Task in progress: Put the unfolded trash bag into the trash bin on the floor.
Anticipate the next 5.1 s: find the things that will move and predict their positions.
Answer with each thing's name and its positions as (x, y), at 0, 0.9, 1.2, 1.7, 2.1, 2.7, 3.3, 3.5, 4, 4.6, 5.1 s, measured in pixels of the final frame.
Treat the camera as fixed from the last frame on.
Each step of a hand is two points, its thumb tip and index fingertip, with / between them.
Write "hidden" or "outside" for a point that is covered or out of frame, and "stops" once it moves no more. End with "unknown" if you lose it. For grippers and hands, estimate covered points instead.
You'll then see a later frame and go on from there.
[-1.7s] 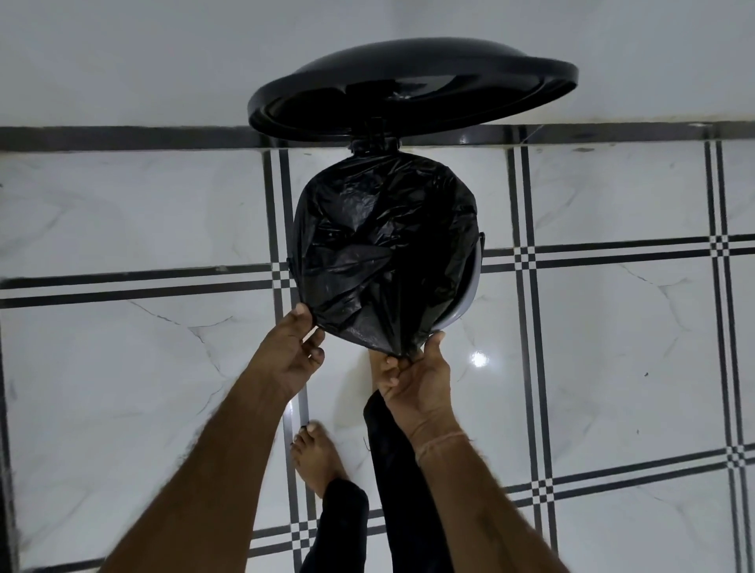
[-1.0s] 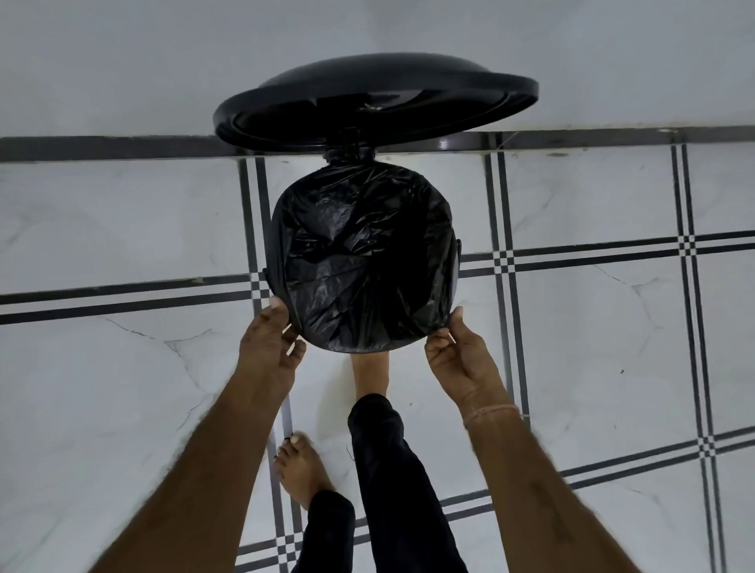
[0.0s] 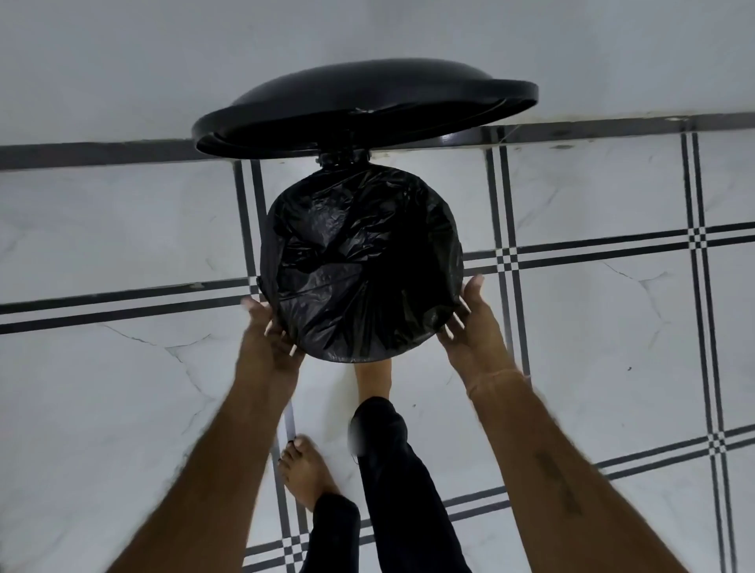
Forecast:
left hand: (260, 293)/(291, 299) (286, 325)/(308, 324) (252, 296)/(267, 304) (252, 244)/(267, 256) (284, 185)/(287, 202) (300, 203)/(299, 218) (256, 220)/(283, 241) (262, 239)/(278, 251) (266, 253)/(273, 263) (262, 289)/(287, 292) (267, 282)/(283, 284)
right hand: (470, 279)/(443, 284) (452, 302)/(425, 306) (469, 269)/(455, 276) (460, 214)/(444, 228) (414, 170)/(413, 186) (386, 171)/(393, 188) (442, 192)/(426, 220) (446, 211)/(434, 234) (460, 239)/(449, 246) (463, 296)/(455, 303) (293, 251)/(292, 236)

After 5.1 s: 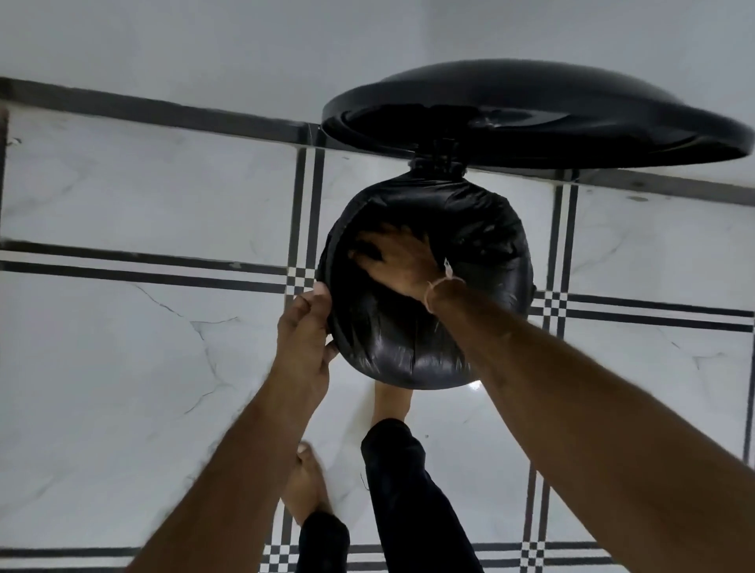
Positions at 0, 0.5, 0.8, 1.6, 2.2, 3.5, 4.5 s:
left hand: (323, 282)/(336, 287) (322, 281)/(338, 294) (319, 281)/(339, 290) (321, 282)/(340, 289) (320, 281)/(339, 288) (322, 277)/(342, 290) (380, 175)/(373, 180)
right hand: (352, 254)/(351, 238) (417, 257)/(420, 229) (412, 230)/(423, 215) (356, 334)/(344, 313) (363, 326)/(350, 309) (375, 319)/(370, 319) (502, 208)/(509, 197)

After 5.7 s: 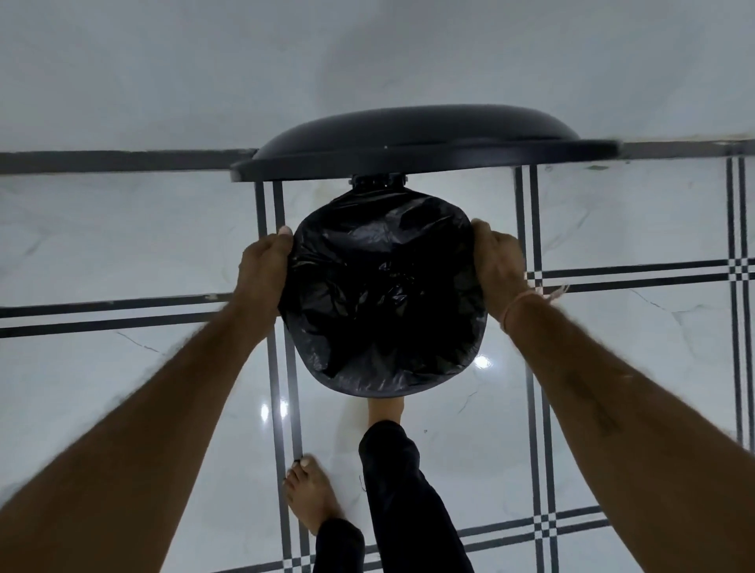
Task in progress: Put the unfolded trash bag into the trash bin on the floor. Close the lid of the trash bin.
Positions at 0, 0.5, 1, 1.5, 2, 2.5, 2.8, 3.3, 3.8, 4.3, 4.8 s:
black trash bag: (383, 292) (384, 293) (384, 294) (383, 294) (384, 295) (384, 295) (385, 292) (384, 293) (382, 291) (391, 327) (391, 327)
black trash bin lid: (425, 142) (425, 142) (425, 142) (425, 142) (425, 142) (425, 142) (425, 142) (425, 142) (425, 142) (425, 142) (412, 243)
left hand: (288, 227)/(306, 256) (283, 252)/(311, 264) (281, 295)/(295, 312) (295, 343)/(318, 343) (331, 370)/(351, 369) (302, 340)/(323, 346) (300, 340)/(317, 345) (298, 326)/(307, 330) (282, 325)/(306, 322) (242, 294)/(271, 312) (327, 231)/(299, 241)
right hand: (476, 223)/(468, 252) (483, 243)/(465, 267) (480, 293)/(461, 295) (478, 339)/(455, 340) (442, 366)/(409, 361) (469, 335)/(453, 332) (475, 315)/(454, 312) (473, 304)/(456, 302) (492, 302)/(462, 303) (555, 276)/(532, 277) (526, 212)/(507, 227)

